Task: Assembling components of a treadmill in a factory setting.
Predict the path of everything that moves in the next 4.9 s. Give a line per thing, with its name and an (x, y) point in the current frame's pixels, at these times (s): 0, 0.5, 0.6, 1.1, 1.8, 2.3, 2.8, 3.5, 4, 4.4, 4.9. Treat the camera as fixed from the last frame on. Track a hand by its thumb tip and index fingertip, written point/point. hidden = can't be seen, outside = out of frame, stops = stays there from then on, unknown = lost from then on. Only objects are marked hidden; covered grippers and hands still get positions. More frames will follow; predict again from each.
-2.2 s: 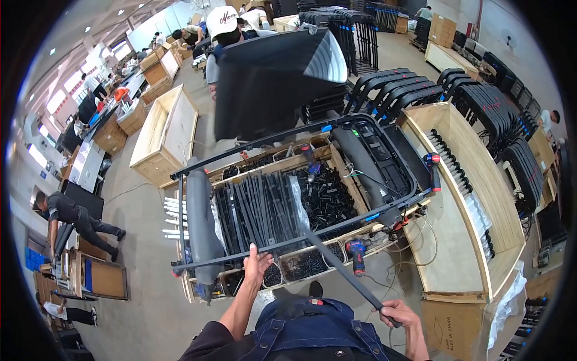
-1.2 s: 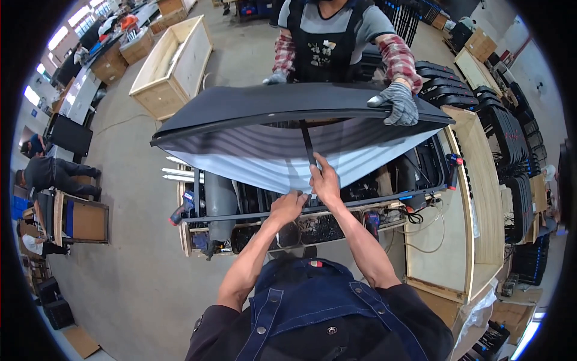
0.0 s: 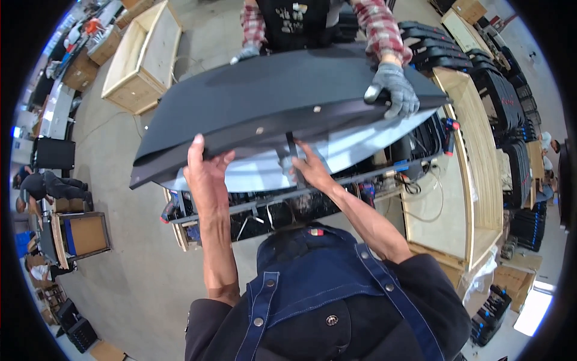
treadmill deck board with black running belt: (284, 104) (286, 120) (281, 123) (270, 124) (267, 121) (291, 124) (279, 122) (270, 127) stops
black pneumatic screwdriver: hidden hidden hidden hidden hidden hidden hidden (424, 176) (470, 172) (461, 195) (412, 198)
left hand: (197, 139)/(211, 134) (220, 193)/(227, 191) (219, 197)/(226, 195) (212, 202)/(220, 202) (210, 210)/(222, 200) (205, 208)/(214, 199) (218, 207)/(235, 207) (296, 254)/(292, 260) (256, 235)/(253, 238) (251, 232)/(245, 231) (240, 231)/(240, 234)
right hand: (292, 160)/(293, 142) (423, 135)/(415, 137) (419, 137)/(413, 140) (408, 139)/(406, 146) (405, 156)/(409, 152) (403, 156)/(408, 153) (432, 152)/(431, 151) (415, 174)/(417, 174) (478, 166)/(472, 165) (476, 183)/(463, 176) (426, 182)/(412, 172)

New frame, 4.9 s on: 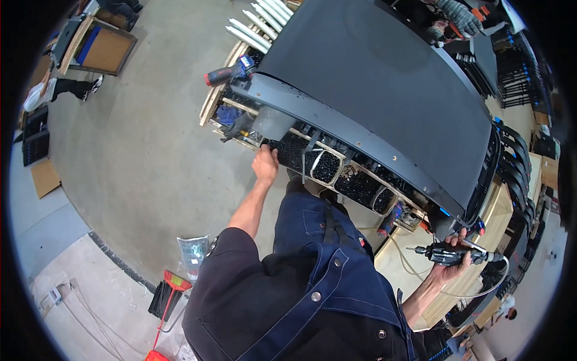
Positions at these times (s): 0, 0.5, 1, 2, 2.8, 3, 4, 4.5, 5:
black pneumatic screwdriver: (451, 255) (450, 254) (462, 224) (446, 195) (461, 193) (466, 197) (444, 169) (440, 172) (440, 172)
small silver wrench: (304, 167) (304, 167) (304, 167) (304, 167) (304, 167) (304, 167) hidden (302, 156) (288, 201)
left hand: (274, 149)/(270, 152) (272, 149)/(266, 145) (386, 210)/(388, 204) (393, 185)/(392, 179) (398, 173)/(399, 175) (397, 167)/(402, 172) (331, 128)/(329, 131) (303, 161)/(294, 154) (288, 190)/(293, 183)
right hand: (468, 254)/(466, 239) (457, 255)/(465, 236) (469, 213)/(471, 190) (454, 185)/(454, 173) (463, 181)/(470, 167) (459, 187)/(472, 168) (410, 160)/(426, 137) (329, 182)/(330, 177) (323, 176)/(323, 173)

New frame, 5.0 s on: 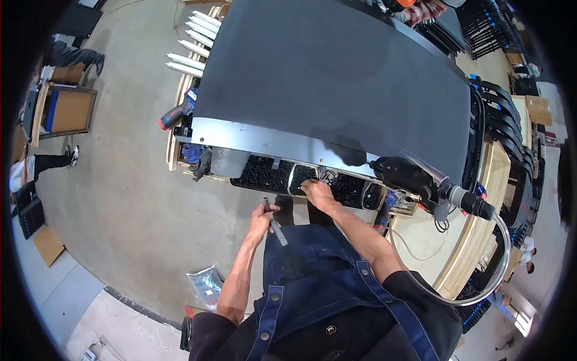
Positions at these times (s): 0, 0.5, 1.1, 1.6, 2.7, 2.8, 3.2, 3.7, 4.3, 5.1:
black pneumatic screwdriver: (417, 180) (417, 180) (417, 180) (417, 180) (419, 167) (420, 168) (421, 168) (420, 172) (404, 181) (454, 266)
small silver wrench: (275, 224) (302, 241) (354, 254) hidden (347, 189) (350, 189) (354, 187) (351, 188) (297, 176) hidden
left hand: (272, 213)/(275, 205) (303, 209)/(311, 213) (358, 230)/(355, 221) (375, 234)/(369, 223) (360, 157)/(359, 159) (359, 160)/(357, 160) (360, 159)/(359, 156) (356, 159)/(358, 157) (288, 182)/(285, 176) (340, 163)/(341, 157)
right hand: (304, 188)/(304, 185) (330, 197)/(324, 194) (368, 233)/(364, 225) (380, 233)/(386, 231) (396, 182)/(405, 145) (397, 184)/(405, 146) (396, 184)/(408, 155) (401, 193)/(405, 145) (378, 166)/(397, 148) (463, 257)/(458, 259)

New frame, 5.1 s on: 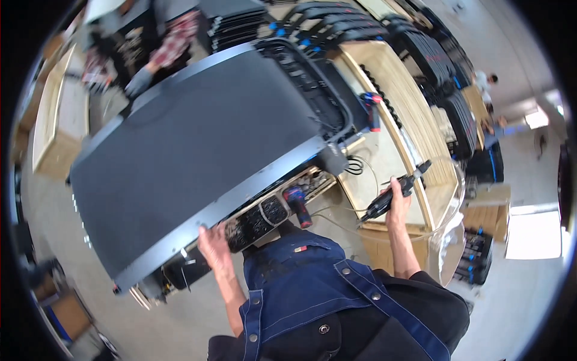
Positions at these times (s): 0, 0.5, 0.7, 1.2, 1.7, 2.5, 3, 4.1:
black pneumatic screwdriver: (392, 194) (370, 152) (356, 151) stops
orange pneumatic screwdriver: hidden (345, 158) (345, 158) (345, 158) (346, 167) (372, 192) (392, 194) (379, 179)
left hand: (200, 229)/(203, 221) (184, 233)/(198, 237) (182, 234)/(197, 242) (185, 246)/(200, 239) (238, 240)/(229, 239) (244, 230)/(242, 227) (245, 234)/(247, 227) (304, 206)/(309, 203)
right hand: (392, 178)/(393, 183) (362, 155)/(366, 151) (350, 156)/(354, 152) (356, 178)/(351, 184) (336, 162)/(330, 163) (373, 189)/(371, 187) (414, 182)/(393, 175) (381, 173)/(375, 157)

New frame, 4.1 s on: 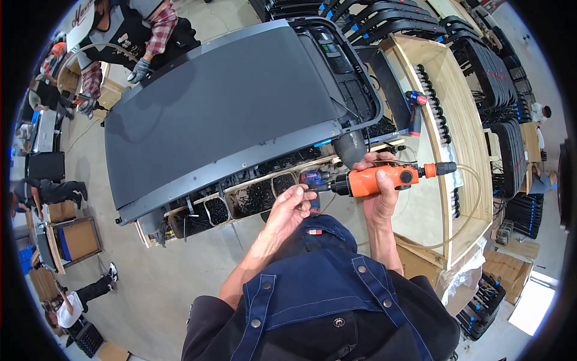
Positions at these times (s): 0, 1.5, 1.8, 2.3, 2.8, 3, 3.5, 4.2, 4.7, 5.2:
orange pneumatic screwdriver: (379, 180) (362, 111) (359, 112) (365, 108) (365, 130) (354, 136) (262, 149) (245, 151) (253, 148) (244, 152)
left hand: (298, 189)/(306, 188) (332, 166)/(337, 166) (329, 168)/(334, 167) (312, 166)/(316, 161) (295, 172)/(300, 167) (285, 173)/(287, 170) (248, 163)/(259, 162) (245, 194)/(255, 188) (219, 201)/(225, 192) (204, 202)/(210, 196)
right hand: (380, 173)/(382, 154) (333, 124)/(336, 103) (332, 120)/(336, 101) (339, 116)/(340, 91) (360, 126)/(358, 106) (346, 128)/(347, 112) (235, 160)/(238, 135) (224, 165)/(219, 150) (229, 155)/(230, 123) (224, 150)/(228, 128)

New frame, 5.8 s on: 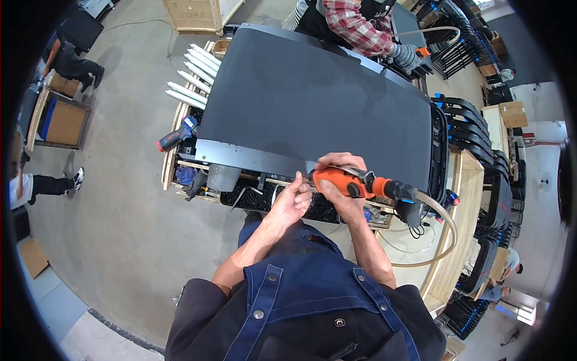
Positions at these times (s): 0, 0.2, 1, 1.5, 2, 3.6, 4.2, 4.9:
orange pneumatic screwdriver: (350, 182) (332, 173) (339, 162) (365, 187) (366, 187) (226, 144) (194, 129) (177, 128)
left hand: (296, 173)/(304, 181) (297, 180)/(306, 184) (280, 194)/(284, 196) (254, 202)/(257, 205) (247, 202)/(250, 204) (210, 155)/(226, 154) (164, 154)/(172, 149) (187, 112)/(179, 117)
right hand: (322, 182)/(339, 161) (305, 175)/(314, 155) (308, 171)/(317, 142) (352, 190)/(356, 166) (352, 191)/(355, 172) (206, 152)/(216, 123) (177, 153)/(171, 131) (170, 152)/(170, 137)

